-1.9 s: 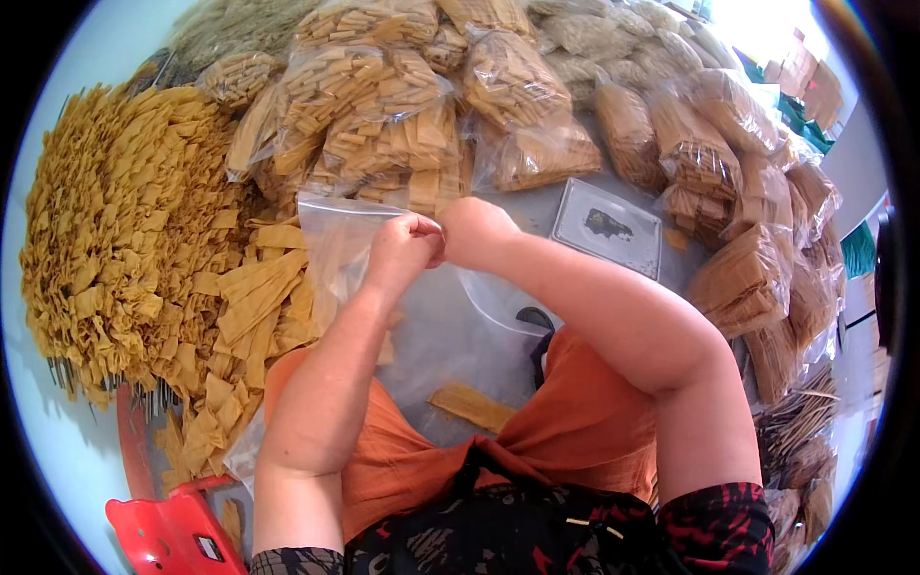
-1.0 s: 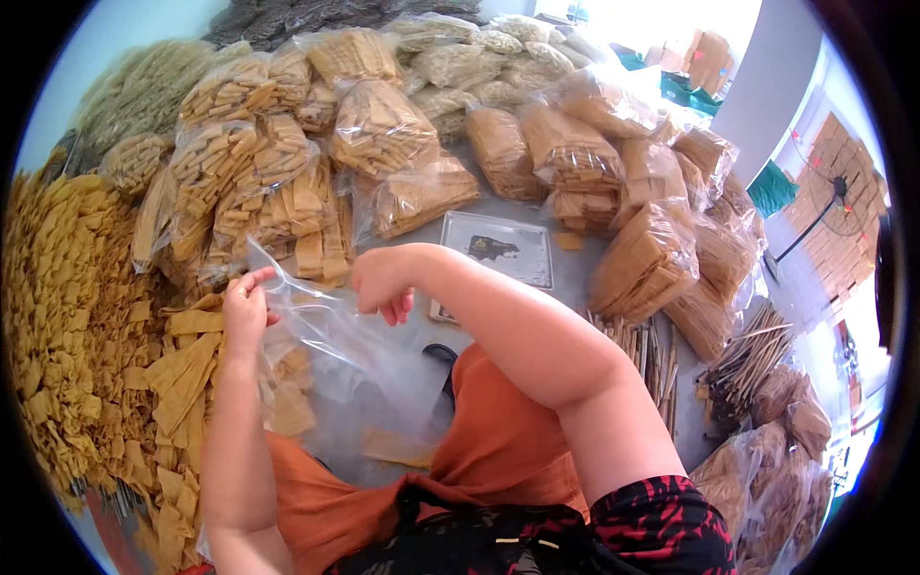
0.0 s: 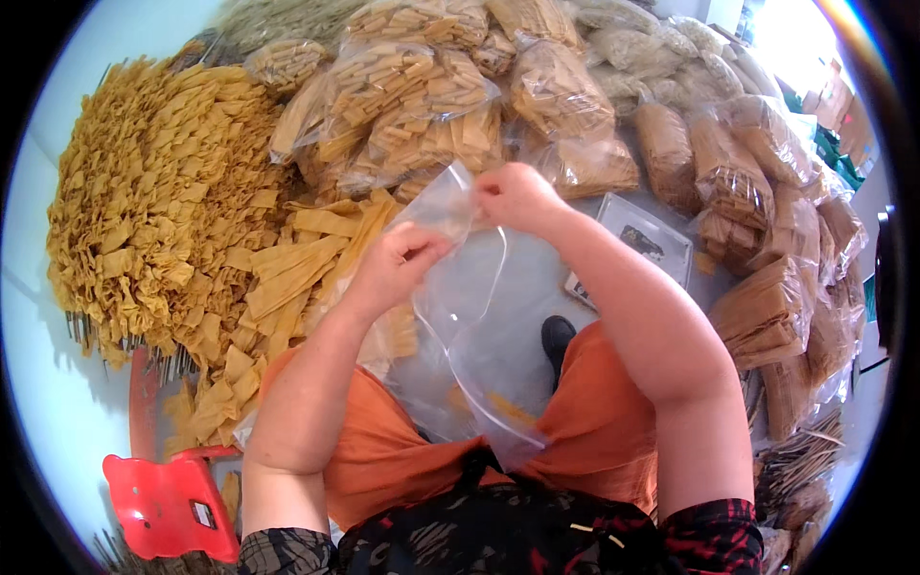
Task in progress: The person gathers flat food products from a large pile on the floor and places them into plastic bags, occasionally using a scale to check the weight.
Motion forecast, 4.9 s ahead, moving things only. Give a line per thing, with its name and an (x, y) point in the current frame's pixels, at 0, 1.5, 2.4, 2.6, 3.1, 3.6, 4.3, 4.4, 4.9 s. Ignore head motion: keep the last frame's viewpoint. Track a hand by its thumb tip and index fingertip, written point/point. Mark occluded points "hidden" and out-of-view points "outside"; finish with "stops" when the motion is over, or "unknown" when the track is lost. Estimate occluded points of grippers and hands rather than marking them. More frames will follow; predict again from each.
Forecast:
clear zip plastic bag: (438, 295) (404, 259) (382, 267) (382, 269) (355, 266) (385, 244) (430, 175) (442, 186) (513, 185)
left hand: (447, 255)/(451, 246) (392, 227)/(398, 236) (348, 196)/(354, 189) (348, 197)/(354, 186) (442, 227)/(458, 210) (522, 355)/(558, 343) (519, 376)/(555, 367) (495, 305)/(515, 284) (382, 214)/(411, 231)
right hand: (480, 199)/(481, 199) (459, 296)/(458, 287) (449, 324)/(450, 319) (436, 340)/(449, 345) (427, 279)/(424, 282) (404, 283)/(366, 249) (559, 80)/(540, 74) (505, 104)/(473, 118) (569, 45)/(466, 49)

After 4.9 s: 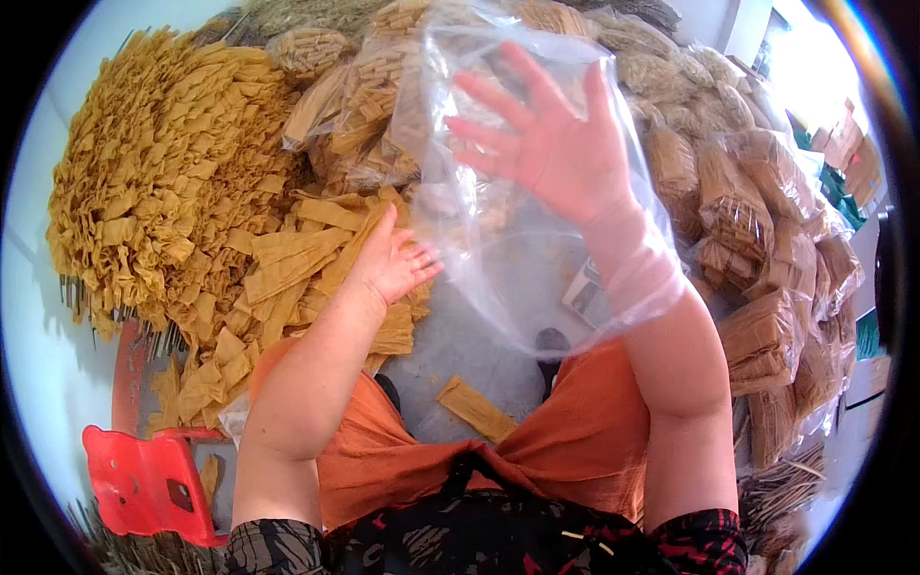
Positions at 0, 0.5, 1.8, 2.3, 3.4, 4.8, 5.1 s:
clear zip plastic bag: (532, 194) (489, 200) (438, 256) (495, 225) (447, 297) (425, 301) (443, 304)
left hand: (394, 210)/(420, 230) (332, 172)/(341, 170) (377, 213)/(404, 208) (376, 207)/(389, 202) (267, 212)/(258, 204) (612, 564)/outside (616, 527)/(657, 529)
right hand: (600, 66)/(501, 57) (539, 150)/(565, 109) (427, 191)/(401, 191) (517, 119)/(451, 105) (484, 267)/(462, 221) (475, 257)/(468, 234) (476, 248)/(472, 218)

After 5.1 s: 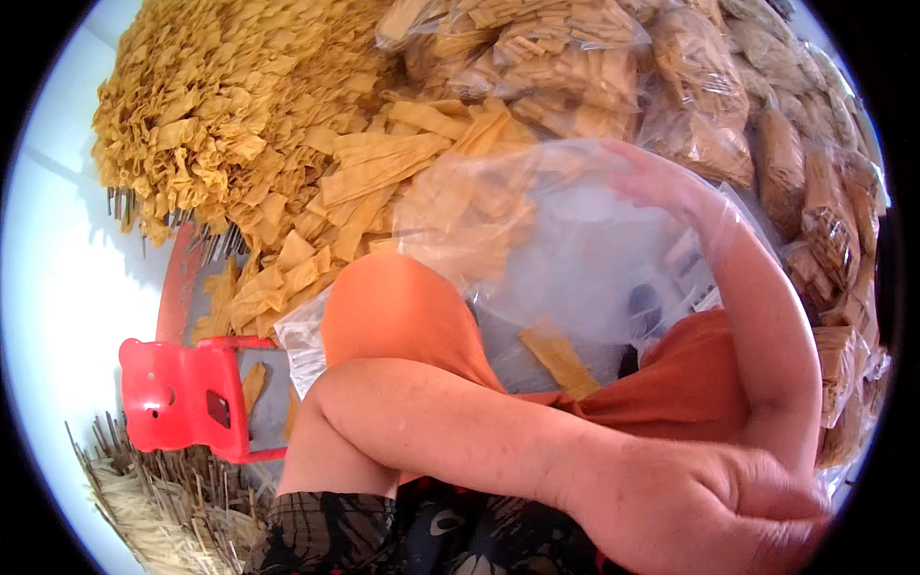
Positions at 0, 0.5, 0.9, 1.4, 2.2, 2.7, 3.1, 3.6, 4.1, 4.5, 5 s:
clear zip plastic bag: (561, 237) (580, 166) (532, 163) (528, 185) (558, 205) (578, 229) (570, 210) (565, 213) (560, 207) (574, 225) (576, 230)
flat stack of clear plastic bags: (302, 342) (302, 342) (302, 342) (302, 342) (302, 342) (302, 342) (302, 342) (302, 342) (302, 342) (302, 342) (318, 360)
right hand: (612, 182)/(605, 148) (594, 139)/(571, 111) (616, 180)/(595, 160) (637, 149)/(628, 140) (652, 172)/(634, 138) (639, 216)/(636, 195) (649, 259)/(631, 253) (669, 186)/(661, 151) (713, 244)/(714, 217) (722, 250)/(722, 232) (703, 240)/(702, 200)

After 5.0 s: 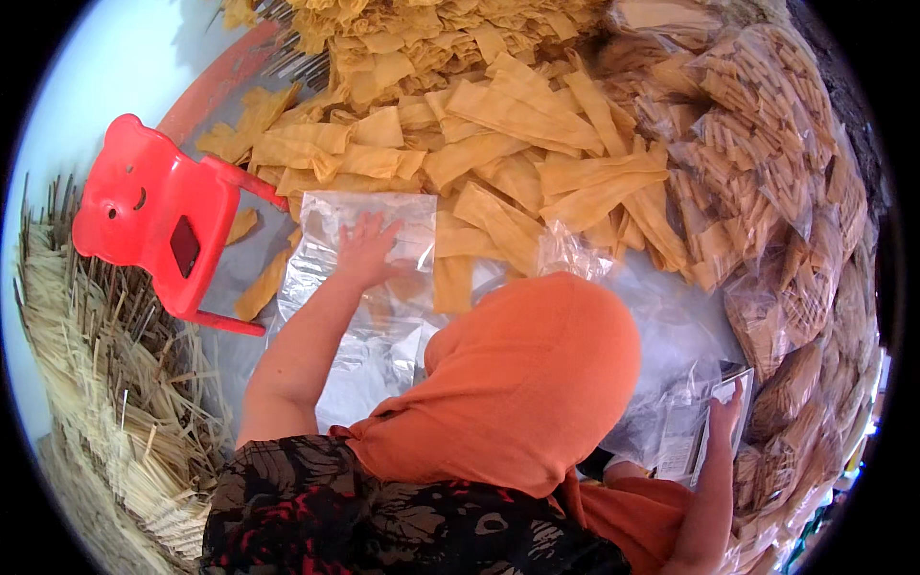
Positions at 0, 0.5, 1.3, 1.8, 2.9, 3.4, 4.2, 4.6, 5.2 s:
flat stack of clear plastic bags: (359, 295) (319, 371) (355, 369) (355, 369) hidden hidden hidden hidden hidden
bunch of yellow tofu skin sheets: (264, 282) (264, 282) (277, 274) (330, 251) (750, 358) (769, 461) (783, 492) (772, 489) (786, 467)
left hand: (396, 258)/(398, 225) (360, 385)/(370, 381) (287, 273)/(281, 277) (344, 268)/(350, 252) (405, 232)/(397, 219) (547, 254)/(542, 216) (644, 420)/(657, 386) (604, 441)/(615, 426) (638, 402)/(644, 373)
right hand: (714, 404)/(737, 376) (666, 351)/(676, 322) (620, 316)/(621, 298) (589, 228)/(579, 218) (698, 300)/(688, 291) (719, 325)/(712, 306) (696, 332)/(691, 309) unknown

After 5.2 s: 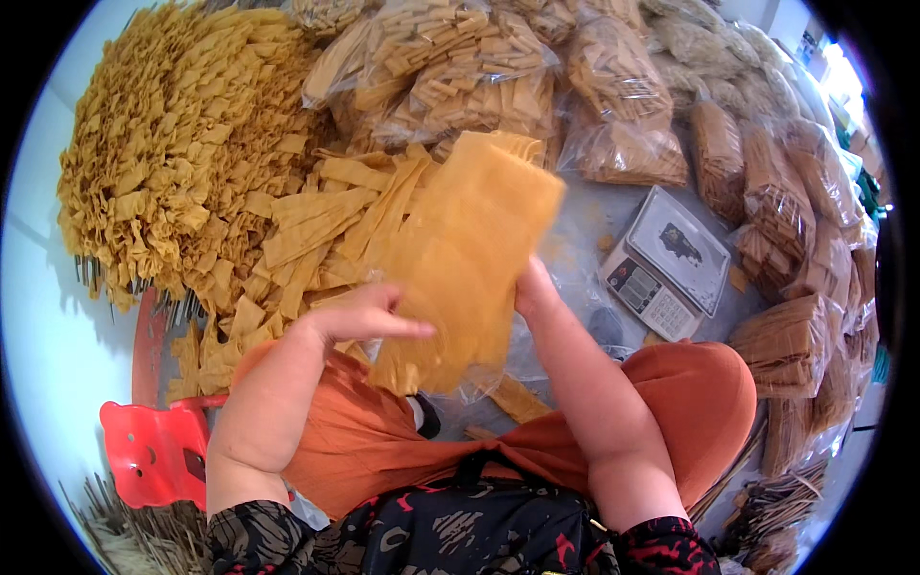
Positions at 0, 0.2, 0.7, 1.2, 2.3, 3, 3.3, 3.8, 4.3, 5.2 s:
bunch of yellow tofu skin sheets: (463, 259) (446, 238) (439, 238) (448, 237) (339, 274) (316, 232) (325, 231) (318, 249) (331, 245) (317, 217)
long folded tofu skin sheet: (388, 208) (388, 208) (388, 208) (388, 208) (389, 216) (361, 178) (358, 225) (362, 253) (369, 251) (366, 221)
flat folded tofu skin sheet: hidden hidden hidden hidden (429, 188) (429, 188) (429, 188) (447, 198) (452, 215) (391, 150)
left hand: (430, 338)/(439, 313) (404, 284)/(410, 261) (413, 245)/(403, 206) (454, 282)/(427, 226) (318, 250)/(329, 251) (303, 225)/(309, 213) (311, 226)/(319, 216) (282, 236)/(298, 226) (305, 240)/(323, 230) (286, 230)/(310, 195)
right hand: (497, 237)/(488, 223) (489, 238)/(491, 214) (467, 235)/(471, 212) (439, 261)/(451, 235) (398, 223)/(406, 225) (373, 219)/(367, 204) (357, 231)/(349, 217) (450, 215)/(456, 192) (456, 240)/(458, 217) (426, 179)/(438, 174)

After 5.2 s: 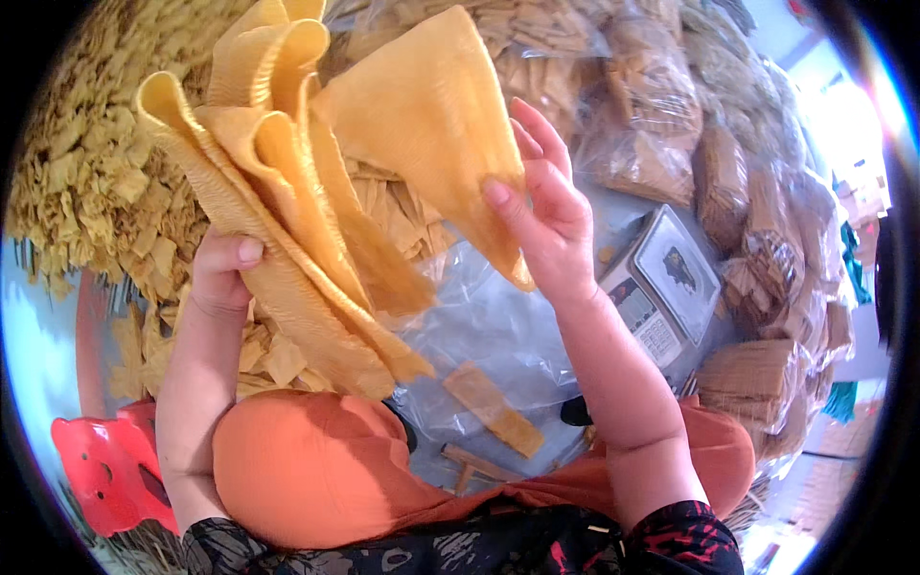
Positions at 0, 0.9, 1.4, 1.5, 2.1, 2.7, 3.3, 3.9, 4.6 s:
clear zip plastic bag: (489, 331) (489, 331) (489, 331) (489, 331) (489, 331) (485, 318) (491, 296) (442, 301) (425, 309)
bunch of yellow tofu skin sheets: (295, 223) (496, 356) (554, 384) (584, 382) (737, 358) (792, 345) (726, 306) (647, 329) (630, 326)
long folded tofu skin sheet: (367, 230) (540, 421) hidden hidden hidden hidden hidden hidden hidden
flat folded tofu skin sheet: (438, 137) (621, 326) (623, 379) (651, 376) hidden hidden hidden hidden hidden
left hand: (247, 250)/(284, 183) (445, 434)/(480, 302) (585, 376)/(570, 303) (622, 392)/(612, 319) (470, 403)/(466, 347) (426, 359)/(402, 311) (412, 280)/(415, 275) (469, 286)/(479, 272) (519, 336)/(508, 324)
right hand: (485, 194)/(501, 188) (615, 323)/(604, 325) (545, 431)/(576, 298) (566, 412)/(601, 298) (764, 351)/(766, 307) (813, 340)/(829, 285) (732, 302)/(752, 272) (648, 354)/(660, 304) (632, 350)/(639, 304)

